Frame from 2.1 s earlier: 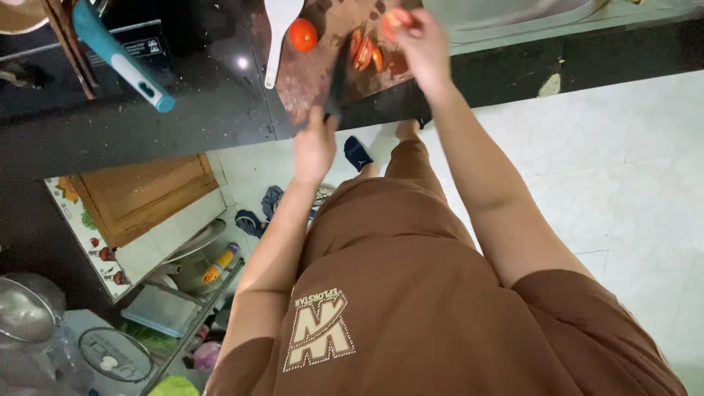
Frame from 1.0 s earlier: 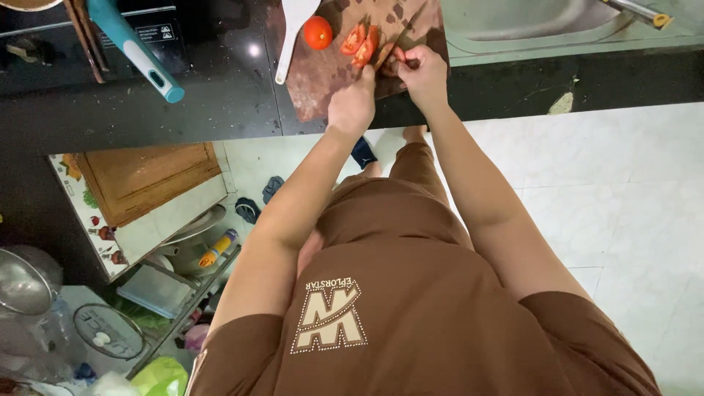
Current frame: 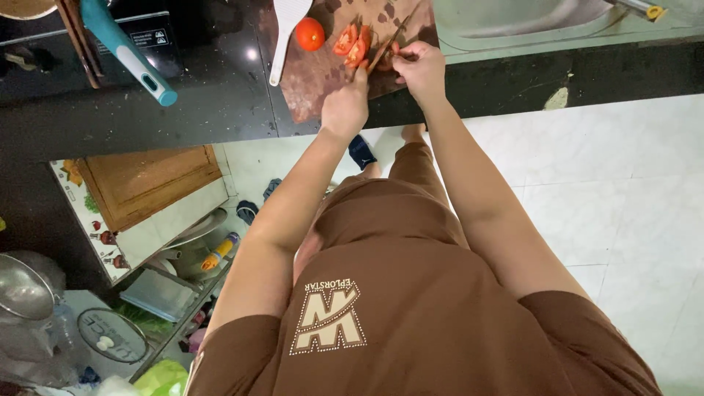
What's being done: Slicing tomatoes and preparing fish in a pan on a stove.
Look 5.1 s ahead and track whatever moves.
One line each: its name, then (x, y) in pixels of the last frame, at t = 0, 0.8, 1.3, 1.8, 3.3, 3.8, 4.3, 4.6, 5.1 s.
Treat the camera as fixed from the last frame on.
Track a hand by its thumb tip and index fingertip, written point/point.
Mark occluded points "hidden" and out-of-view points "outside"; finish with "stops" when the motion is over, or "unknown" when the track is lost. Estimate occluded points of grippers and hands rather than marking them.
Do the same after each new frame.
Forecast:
black kitchen knife: (384, 49) (379, 58) (399, 40) (353, 33) (355, 52) (381, 58) (392, 45) (366, 60) (387, 43)
tomato half: (391, 53) (392, 47) (390, 49) (373, 42) hidden hidden hidden hidden hidden
whole red tomato: (309, 34) (309, 34) (309, 34) (309, 34) (395, 53) (393, 48) (394, 54) (401, 58) (392, 54)
left hand: (363, 86)/(360, 73) (359, 96)/(357, 83) (372, 82)/(373, 60) (342, 74)/(333, 69) (345, 86)/(338, 81) (357, 101)/(354, 94) (369, 84)/(366, 73) (354, 92)/(347, 83) (363, 90)/(361, 76)
right hand: (394, 56)/(396, 55) (398, 47)/(401, 53) (392, 55)/(397, 56) (381, 40)/(385, 30) (398, 55)/(407, 37) (391, 48)/(406, 42) (401, 58)/(408, 46) (406, 55)/(412, 45) (389, 55)/(400, 52)

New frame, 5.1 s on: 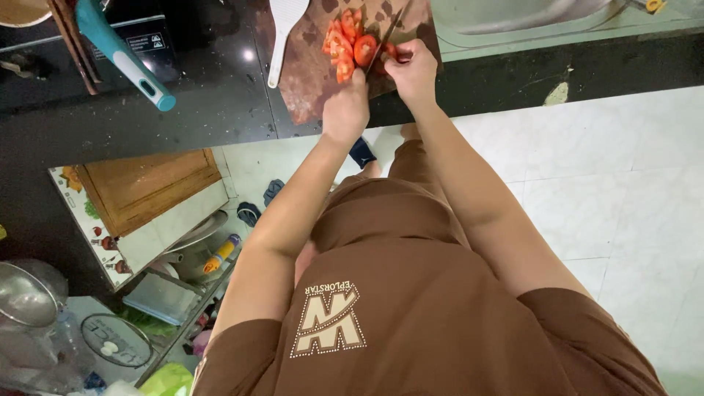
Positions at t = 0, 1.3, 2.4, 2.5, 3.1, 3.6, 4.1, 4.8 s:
black kitchen knife: (383, 44) (390, 38) (390, 45) (382, 53) (393, 60) (401, 48) (385, 61) (405, 48)
whole red tomato: (388, 55) (391, 57) (394, 65) (394, 65) (400, 65) (402, 63) (403, 63) (400, 68)
left hand: (360, 92)/(357, 78) (370, 78)/(366, 62) (373, 81)/(366, 70) (367, 87)/(358, 78) (374, 98)/(368, 83) (382, 82)/(376, 69) (371, 98)/(361, 86) (383, 85)/(380, 71)
right hand: (385, 56)/(396, 52) (391, 60)/(396, 56) (396, 63)/(402, 58) (398, 63)/(402, 58) (400, 65)/(406, 64) (402, 65)/(408, 65) (404, 62)/(407, 66) (402, 68)/(407, 69)

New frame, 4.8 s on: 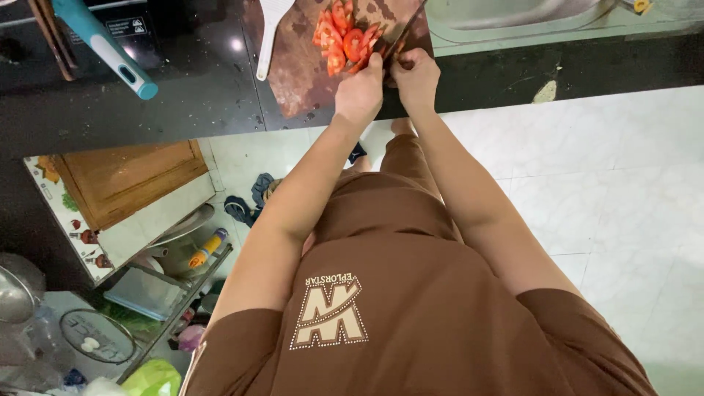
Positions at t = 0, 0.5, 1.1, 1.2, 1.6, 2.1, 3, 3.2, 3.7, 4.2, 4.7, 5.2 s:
black kitchen knife: (398, 40) (347, 16) (315, 48) (314, 47) (353, 60) (373, 49) (367, 47) (382, 29) (368, 48) (392, 25) (376, 42) (397, 31)
whole red tomato: (393, 59) (375, 39) (351, 33) (351, 31) (411, 18) (428, 51) (384, 49) (384, 53) (385, 48) (389, 54) (387, 51) (394, 55)
left hand: (376, 77)/(373, 62) (339, 62)/(327, 57) (314, 87)/(303, 88) (313, 88)/(302, 90) (344, 97)/(334, 91) (363, 84)/(354, 77) (355, 86)/(346, 74) (362, 71)/(360, 60) (353, 88)/(343, 77) (368, 70)/(367, 52) (359, 82)/(349, 71) (370, 75)/(368, 57)
right hand: (395, 60)/(400, 61) (386, 36)/(388, 24) (359, 52)/(353, 40) (357, 52)/(353, 41) (414, 19)/(415, 9) (433, 50)/(435, 46) (389, 49)/(394, 52) (391, 52)/(395, 52) (390, 47)/(395, 52) (392, 52)/(396, 54) stops

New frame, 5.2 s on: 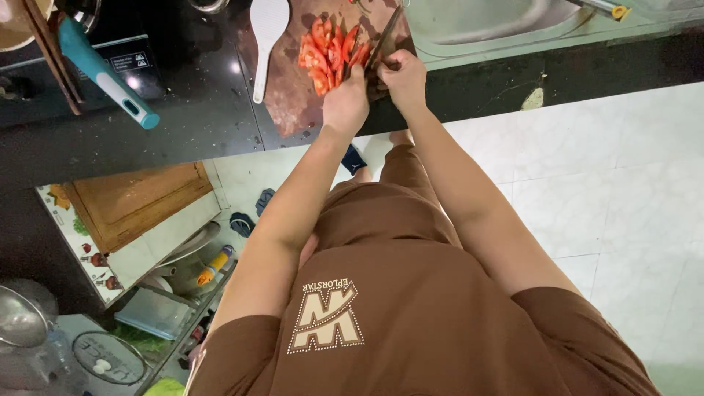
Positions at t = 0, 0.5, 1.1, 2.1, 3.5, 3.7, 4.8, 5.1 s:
black kitchen knife: (381, 43) (368, 58) (378, 46) (300, 87) (366, 71) (374, 64) (363, 66) (368, 57)
red chili pepper: outside outside outside outside (363, 72) stops
left hand: (358, 86)/(355, 69) (354, 96)/(343, 85) (358, 84)/(356, 75) (303, 126)/(291, 123) (346, 118)/(344, 107) (350, 115)/(349, 103) (346, 111)/(340, 103) (347, 106)/(344, 91)
right hand: (378, 64)/(383, 65) (377, 63)/(381, 64) (376, 66)/(384, 65) outside (374, 71)/(378, 66) (374, 73)/(378, 68) (368, 66)/(375, 66) (368, 69)/(373, 67)

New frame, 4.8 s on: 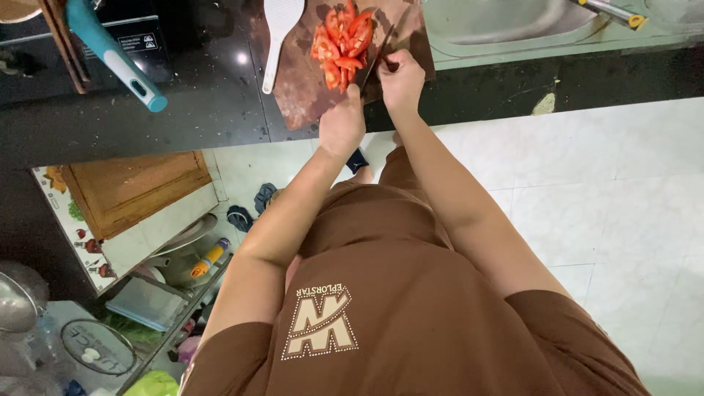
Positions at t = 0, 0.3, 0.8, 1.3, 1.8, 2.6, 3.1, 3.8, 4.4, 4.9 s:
black kitchen knife: (377, 58) (383, 50) (371, 51) (361, 63) (361, 65) (362, 64) (372, 55) (382, 51) (383, 39) (397, 49)
left hand: (357, 103)/(351, 96) (358, 99)/(355, 84) (361, 87)/(349, 76) (353, 100)/(341, 90) (352, 102)/(340, 94) (354, 102)/(342, 95) (361, 95)/(351, 89) (360, 95)/(358, 81) (368, 79)/(359, 73) (364, 99)/(363, 86)
right hand: (382, 60)/(388, 60) (381, 62)/(387, 61) (394, 59)/(395, 60) (388, 67)/(403, 59) (388, 70)/(397, 66) (388, 63)/(394, 61) (386, 66)/(390, 70) (386, 70)/(390, 73) (390, 65)/(393, 67) (388, 65)/(393, 66)

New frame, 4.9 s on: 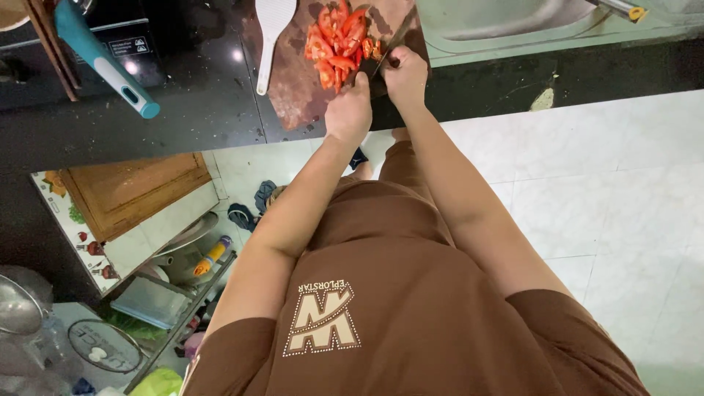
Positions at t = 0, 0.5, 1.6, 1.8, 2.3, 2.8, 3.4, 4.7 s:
black kitchen knife: (393, 44) (382, 38) (323, 2) outside outside outside outside outside
left hand: (359, 95)/(359, 82) (368, 71)/(357, 61) (311, 52)/(301, 25) (304, 51)/(295, 23) (306, 53)/(299, 28) (304, 57)/(295, 33) (304, 123)/(275, 111) (304, 125)/(250, 90)
right hand: (384, 60)/(389, 61) (395, 59)/(397, 64) (474, 85)/(472, 80) (492, 82)/(490, 79) (519, 69)/(514, 70) (568, 74)/(562, 75) outside (417, 57)/(439, 26)

